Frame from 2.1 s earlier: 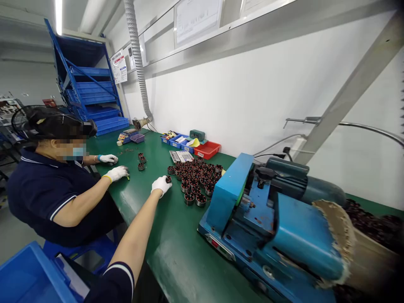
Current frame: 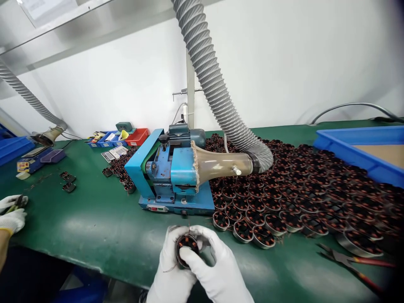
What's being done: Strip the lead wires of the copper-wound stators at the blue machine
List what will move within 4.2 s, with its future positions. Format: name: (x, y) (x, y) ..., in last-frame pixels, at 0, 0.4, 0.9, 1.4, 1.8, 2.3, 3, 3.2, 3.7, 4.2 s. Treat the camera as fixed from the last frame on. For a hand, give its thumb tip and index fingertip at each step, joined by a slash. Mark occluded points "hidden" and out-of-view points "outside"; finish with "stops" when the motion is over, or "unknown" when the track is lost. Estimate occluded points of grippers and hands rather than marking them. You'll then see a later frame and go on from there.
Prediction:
copper-wound stator: (187, 251) (190, 219) (186, 205) (187, 204) (186, 208) (187, 212) (195, 249) (197, 252) (189, 206) (188, 203)
left hand: (195, 259)/(189, 234) (194, 219)/(188, 206) (197, 209)/(185, 195) (197, 209)/(187, 198) (197, 212)/(187, 199) (197, 217)/(188, 203) (203, 258)/(194, 225) (204, 256)/(192, 229) (194, 209)/(187, 195) (194, 206)/(187, 191)
right hand: (185, 248)/(188, 230) (188, 207)/(186, 205) (187, 194)/(182, 192) (190, 196)/(183, 195) (189, 198)/(183, 196) (190, 201)/(183, 202) (188, 225)/(187, 227) (216, 200)/(213, 196) (187, 196)/(183, 194) (188, 193)/(183, 193)

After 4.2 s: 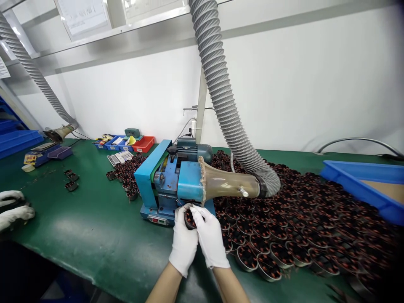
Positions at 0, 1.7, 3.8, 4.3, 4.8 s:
copper-wound stator: (191, 219) (194, 275) (103, 237) (85, 183) (85, 183)
copper-wound stator: (133, 194) (133, 194) (133, 194) (133, 194) (134, 241)
left hand: (197, 223)/(191, 206) (205, 290)/(192, 249) (111, 236)/(105, 229) (113, 208)/(112, 200) (136, 245)/(137, 242)
right hand: (193, 208)/(188, 207) (210, 223)/(209, 218) unknown

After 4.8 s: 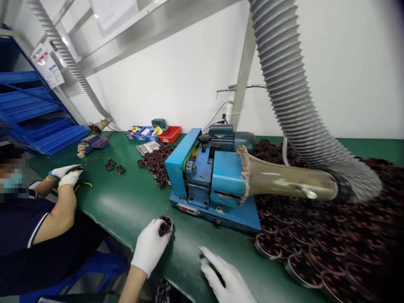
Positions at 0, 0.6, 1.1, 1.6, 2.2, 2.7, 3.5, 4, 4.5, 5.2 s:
copper-wound stator: (165, 226) (226, 253) (264, 297) (239, 232) (231, 208) (238, 265) outside (251, 238) (235, 209) (251, 251)
left hand: (167, 230)/(168, 228) (212, 270)/(204, 232) (249, 294)/(237, 259) (229, 232)/(223, 216) (232, 211)/(226, 199) (241, 284)/(231, 241) outside/(251, 265) (233, 240)/(229, 221) (233, 216)/(227, 203) (241, 274)/(232, 243)

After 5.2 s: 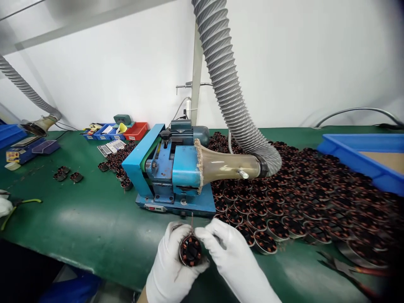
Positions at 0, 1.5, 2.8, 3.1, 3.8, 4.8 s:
copper-wound stator: (191, 251) (190, 207) (155, 241) (116, 217) (73, 189) (73, 189)
copper-wound stator: (225, 225) (225, 225) (225, 225) (224, 223) (242, 261) (204, 241)
left hand: (199, 257)/(190, 231) (196, 209)/(190, 196) (173, 253)/(167, 225) unknown
right hand: (202, 226)/(207, 245) (191, 199)/(186, 196) (247, 235)/(232, 229) (227, 234)/(221, 224) (252, 262)/(251, 241) (219, 215)/(211, 209)

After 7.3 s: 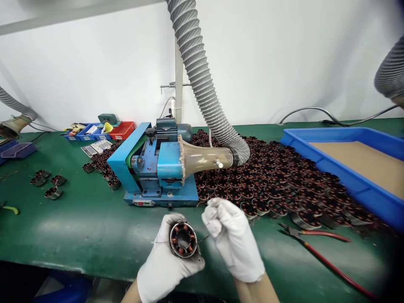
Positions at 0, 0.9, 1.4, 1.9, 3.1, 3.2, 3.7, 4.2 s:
copper-wound stator: (184, 240) (175, 206) (174, 192) (175, 205) (180, 244) (182, 244) (177, 202) (175, 191)
left hand: (196, 246)/(185, 218) (179, 209)/(170, 194) (178, 193)/(173, 183) (179, 204)/(170, 192) (187, 252)/(181, 225) (188, 254)/(182, 227) (181, 203)/(172, 191) (179, 192)/(174, 184)
right hand: (216, 205)/(212, 204) (172, 206)/(175, 194) (172, 187)/(172, 185) (171, 199)/(171, 193) (181, 219)/(178, 218) (180, 214)/(179, 212) (172, 198)/(171, 191) (175, 186)/(172, 184)

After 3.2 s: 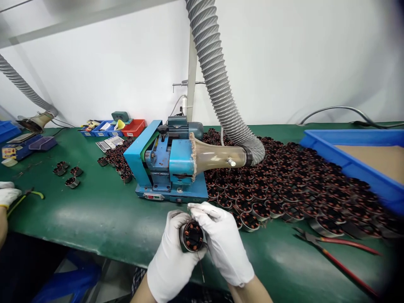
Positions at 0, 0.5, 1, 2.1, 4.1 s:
copper-wound stator: (193, 236) (187, 197) (186, 187) (182, 187) (76, 174)
left hand: (198, 246)/(193, 220) (191, 199)/(182, 187) (190, 188)/(184, 181) (191, 189)/(182, 181) (90, 168)/(84, 169)
right hand: (193, 207)/(191, 205) (183, 193)/(182, 187) (185, 182)/(182, 180) (185, 182)/(181, 180) unknown

